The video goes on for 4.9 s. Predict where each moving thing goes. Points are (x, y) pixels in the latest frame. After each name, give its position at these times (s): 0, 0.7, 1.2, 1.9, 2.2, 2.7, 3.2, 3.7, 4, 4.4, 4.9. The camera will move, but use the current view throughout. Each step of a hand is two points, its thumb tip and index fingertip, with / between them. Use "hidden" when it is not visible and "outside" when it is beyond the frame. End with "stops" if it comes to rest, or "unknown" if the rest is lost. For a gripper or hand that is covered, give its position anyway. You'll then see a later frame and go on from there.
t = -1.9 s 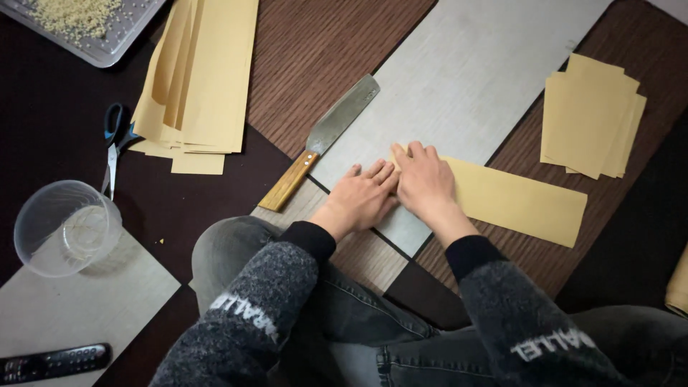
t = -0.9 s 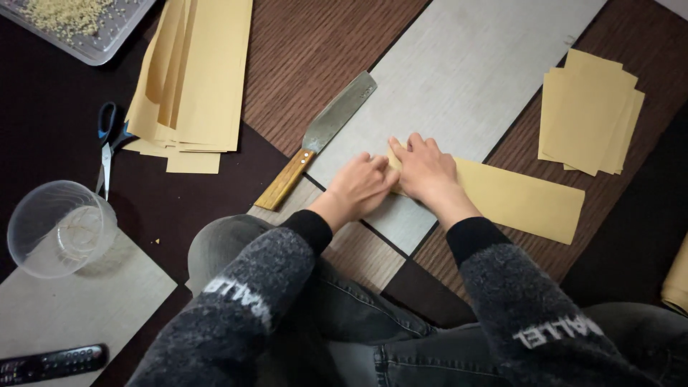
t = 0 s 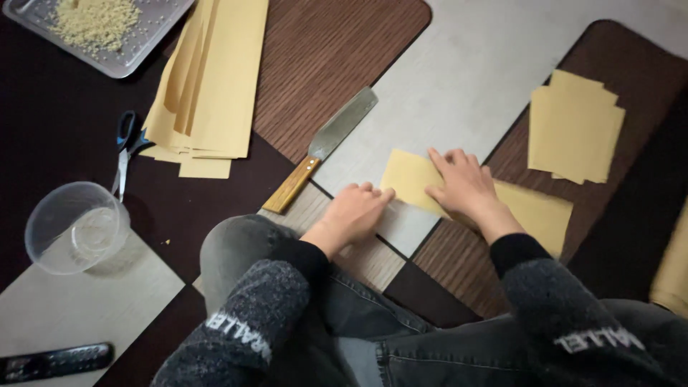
knife with wooden handle: (321, 148) (321, 148) (321, 148) (351, 124) (400, 132) (414, 153) (412, 156) (412, 156) (417, 156) (433, 164) (421, 158)
yellow paper strip: (476, 202) (485, 235) (487, 220) (517, 191) (563, 188) (580, 183) (576, 186) (577, 185) (555, 185) (503, 199) (507, 200)
left hand: (373, 209)/(388, 193) (406, 187)/(404, 193) (366, 170)/(358, 162) (340, 150)/(320, 129) (367, 163)/(351, 149) (378, 180)/(365, 161) (379, 180)/(365, 161) (378, 180)/(364, 162) (384, 181)/(370, 161) (402, 189)/(392, 168) (392, 184)/(382, 162)
right hand: (427, 190)/(432, 151) (459, 217)/(462, 209) (480, 199)/(485, 204) (528, 160)/(518, 169) (574, 153)/(564, 164) (595, 160)/(574, 166) (588, 162)/(571, 169) (590, 160)/(571, 169) (572, 164)/(563, 170) (509, 186)/(512, 191) (512, 186)/(516, 193)

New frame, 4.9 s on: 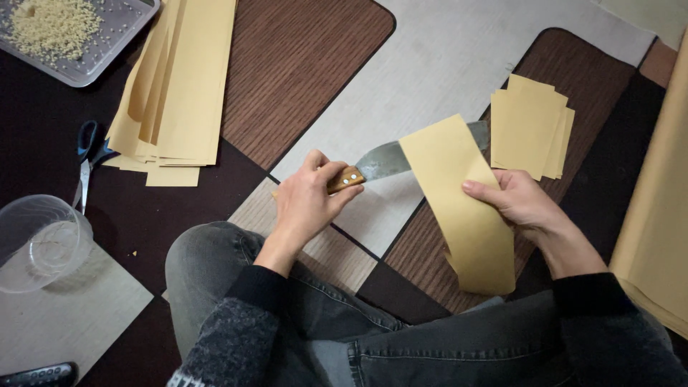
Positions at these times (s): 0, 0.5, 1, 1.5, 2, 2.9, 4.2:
yellow paper strip: (464, 202) (480, 197) (470, 202) (464, 204) (480, 197) (479, 199) (456, 218)
left hand: (357, 192)/(346, 171) (356, 187)/(341, 170) (350, 186)/(338, 168) (365, 199)/(356, 177) (341, 189)/(333, 167) (344, 186)/(333, 167) (360, 199)/(352, 175)
right hand: (467, 189)/(472, 196) (485, 181)/(484, 187) (475, 188)/(474, 189) (467, 192)/(471, 195) (488, 186)/(492, 192) (489, 185)/(489, 195) (458, 208)/(463, 211)

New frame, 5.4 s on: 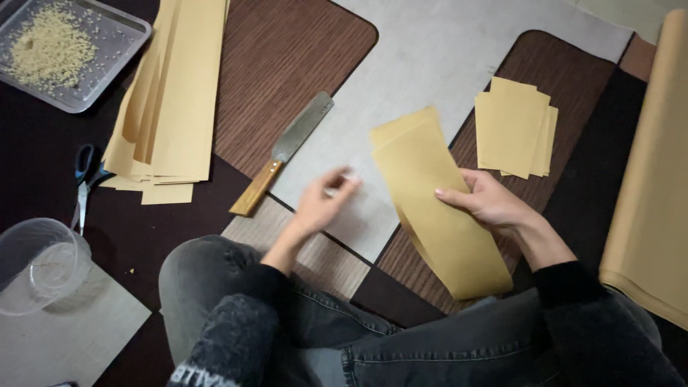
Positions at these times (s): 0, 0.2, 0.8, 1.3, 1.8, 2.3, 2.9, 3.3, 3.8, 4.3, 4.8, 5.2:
yellow paper strip: (436, 213) (433, 217) (382, 193) (353, 156) (346, 188) (381, 197) (384, 204) (388, 204) stops
left hand: (358, 183)/(350, 170) (392, 202)/(392, 204) (367, 172)/(363, 173) (327, 149)/(322, 154) (298, 174)/(281, 154) (394, 217)/(405, 197) (392, 235)/(403, 219) (375, 209)/(385, 185) (361, 203)/(362, 176) stops
right hand: (437, 197)/(438, 190) (428, 205)/(425, 192) (485, 166)/(490, 165) (421, 211)/(422, 192) (426, 195)/(429, 196) (428, 197)/(424, 202) (427, 190)/(426, 202) (425, 197)/(424, 204) (427, 195)/(427, 202) stops

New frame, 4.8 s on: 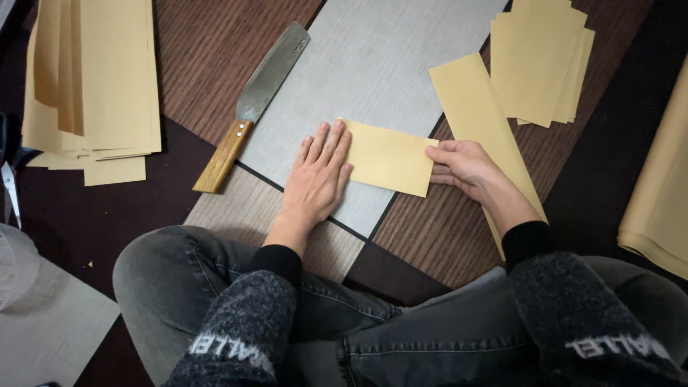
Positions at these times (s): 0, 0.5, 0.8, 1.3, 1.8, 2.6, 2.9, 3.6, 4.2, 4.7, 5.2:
yellow paper strip: (384, 158) (387, 158) (407, 166) (408, 168) (415, 168) (406, 165) (407, 164) (407, 163) (419, 186) (427, 229) (420, 242)
left hand: (351, 166)/(349, 131) (352, 166)/(351, 132) (373, 173)/(373, 138) (372, 175)/(371, 141) (373, 195)/(372, 157) (363, 215)/(362, 182) (363, 215)/(362, 182) (366, 217)/(363, 182) (364, 168)/(352, 147) (381, 190)/(381, 195) (392, 195)/(392, 198)
right hand: (429, 148)/(429, 153) (429, 148)/(433, 155) (453, 163)/(459, 171) (386, 159)/(374, 142) (383, 158)/(376, 138) (380, 170)/(361, 151) (377, 169)/(364, 141) (393, 141)/(391, 116) (418, 182)/(426, 176) (414, 178)/(415, 176) (404, 183)/(405, 184)

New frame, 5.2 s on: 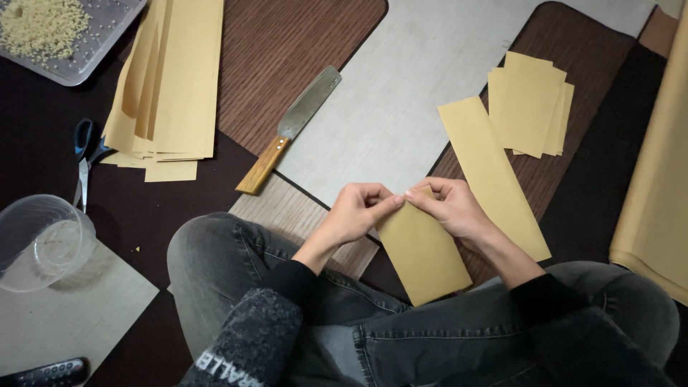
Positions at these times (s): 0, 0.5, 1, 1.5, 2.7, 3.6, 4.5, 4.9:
knife with wooden handle: (289, 128) (289, 128) (289, 128) (283, 126) (355, 148) (358, 154) (385, 163) (361, 156)
yellow paper strip: (423, 247) (428, 224) (420, 204) (489, 183) (511, 164) (503, 165) (461, 186) (480, 180)
left hand: (400, 203)/(399, 207) (383, 181)/(382, 190) (368, 162)/(370, 170) (279, 153)/(265, 139) (336, 173)/(318, 152) (342, 176)/(325, 158) (367, 189)/(355, 166) (342, 182)/(332, 160)
right hand: (409, 196)/(410, 197) (428, 178)/(426, 180) (422, 209)/(427, 211) (497, 184)/(491, 186) (517, 165)/(508, 170) (508, 170)/(498, 168) (462, 191)/(467, 192) (483, 184)/(487, 185)

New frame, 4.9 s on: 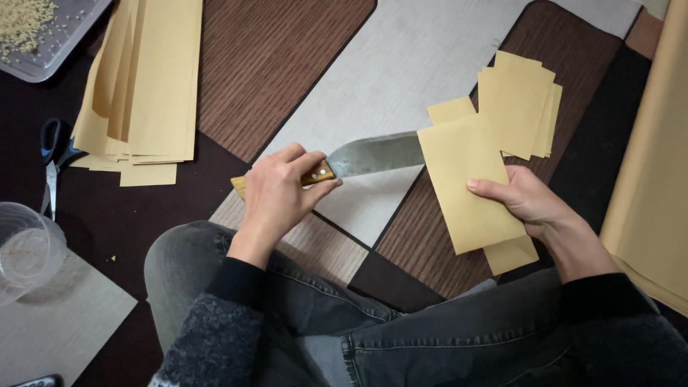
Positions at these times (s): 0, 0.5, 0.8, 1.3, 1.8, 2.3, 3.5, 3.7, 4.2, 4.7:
knife with wooden handle: (353, 159) (381, 169) (355, 161) (389, 171) (358, 160) (388, 173) (380, 170) (363, 164) (386, 173) (369, 165)
yellow paper strip: (471, 184) (452, 194) (468, 187) (454, 194) (469, 186) (451, 198) (449, 206) (455, 202) (444, 211) (446, 210)
left hand: (333, 185)/(322, 163) (359, 195)/(350, 171) (336, 187)/(326, 162) (369, 198)/(361, 174) (340, 187)/(329, 162) (369, 199)/(362, 174) (359, 195)/(353, 171) (342, 189)/(335, 164) (368, 199)/(362, 173) (348, 190)/(342, 163)
right hand: (473, 188)/(477, 189) (456, 198)/(458, 197) (470, 191)/(473, 192) (457, 199)/(460, 201) (473, 190)/(476, 192) (453, 201)/(456, 201) (451, 209)/(458, 209) (459, 204)/(464, 205) (448, 213)/(452, 212) (450, 213)/(455, 211)

